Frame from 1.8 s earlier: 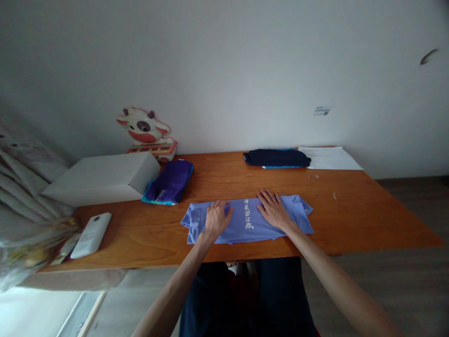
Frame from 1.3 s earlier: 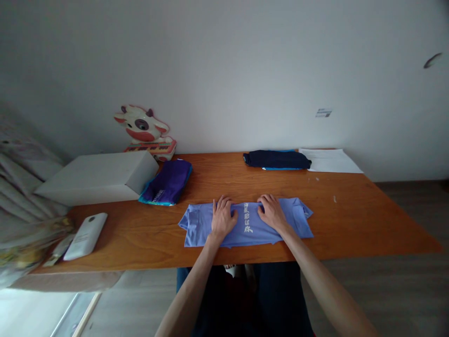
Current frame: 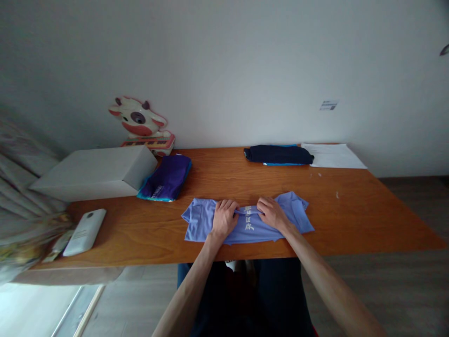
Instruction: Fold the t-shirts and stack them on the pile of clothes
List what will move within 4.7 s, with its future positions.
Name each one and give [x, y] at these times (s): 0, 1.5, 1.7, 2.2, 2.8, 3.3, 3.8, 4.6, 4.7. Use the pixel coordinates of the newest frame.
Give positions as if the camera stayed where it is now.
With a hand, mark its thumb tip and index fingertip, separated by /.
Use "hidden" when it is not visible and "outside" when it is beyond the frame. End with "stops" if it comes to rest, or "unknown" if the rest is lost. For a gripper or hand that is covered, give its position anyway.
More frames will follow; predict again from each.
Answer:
left hand: [236, 213]/[240, 211] [231, 213]/[235, 207] [229, 209]/[232, 206] [224, 211]/[229, 210] [221, 213]/[227, 213] [221, 217]/[231, 213] [225, 215]/[234, 216] [226, 208]/[231, 207] [226, 208]/[230, 207]
right hand: [262, 210]/[259, 213] [261, 210]/[259, 211] [262, 206]/[260, 207] [266, 209]/[264, 211] [266, 212]/[265, 217] [266, 217]/[263, 221] [265, 219]/[260, 219] [261, 206]/[259, 207] [261, 206]/[259, 207]

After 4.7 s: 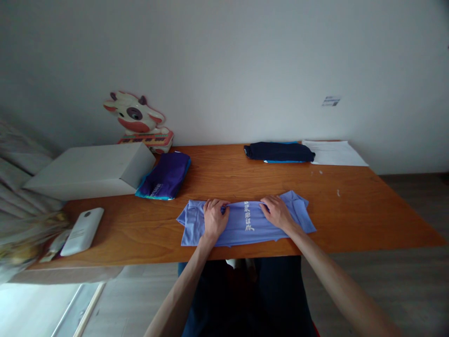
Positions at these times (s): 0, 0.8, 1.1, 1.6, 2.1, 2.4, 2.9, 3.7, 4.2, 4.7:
left hand: [226, 206]/[231, 205] [223, 208]/[230, 207] [223, 208]/[230, 207] [222, 209]/[230, 208] [220, 212]/[230, 206] [223, 212]/[233, 210] [226, 206]/[229, 203] [227, 207]/[231, 200] [229, 217]/[230, 202] [204, 213]/[195, 198]
right hand: [262, 204]/[260, 205] [266, 206]/[261, 206] [266, 207]/[261, 208] [267, 209]/[263, 211] [267, 210]/[262, 212] [267, 212]/[263, 214] [264, 204]/[260, 203] [267, 203]/[259, 201] [268, 212]/[262, 199] [283, 210]/[284, 195]

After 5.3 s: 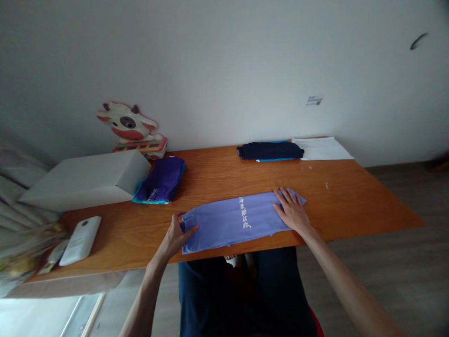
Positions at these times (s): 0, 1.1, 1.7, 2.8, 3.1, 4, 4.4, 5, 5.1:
lavender t-shirt: [243, 220] hidden [236, 224] [245, 210] [258, 238] [263, 242] [276, 165] [275, 145] [275, 146]
right hand: [276, 205]/[276, 190] [290, 213]/[284, 204] [257, 212]/[262, 201] [267, 201]/[272, 184] [286, 236]/[283, 218] [299, 241]/[280, 234] [294, 160]/[292, 156] [289, 143]/[289, 143] [290, 143]/[294, 139]

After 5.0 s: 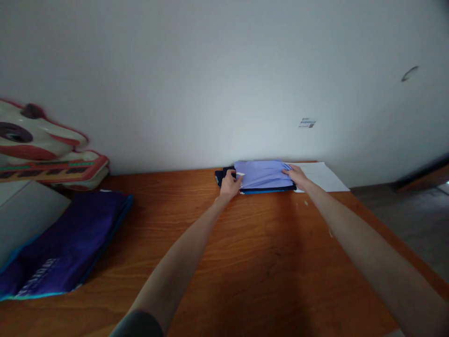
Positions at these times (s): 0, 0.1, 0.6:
left hand: [242, 179]/[236, 174] [242, 180]/[236, 171] [243, 204]/[245, 190]
right hand: [280, 173]/[280, 172] [281, 173]/[285, 167] outside/[324, 312]

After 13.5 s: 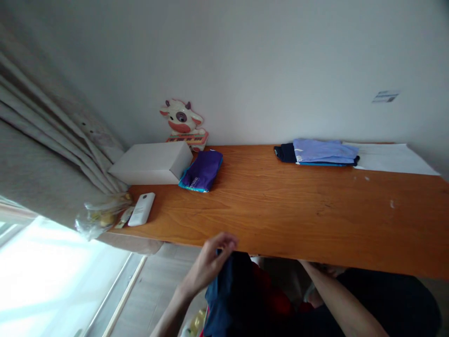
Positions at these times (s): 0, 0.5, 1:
dark purple t-shirt: [203, 169] [206, 165] [290, 231]
left hand: [231, 246]/[239, 244] [205, 173]/[208, 179] [290, 250]/[290, 262]

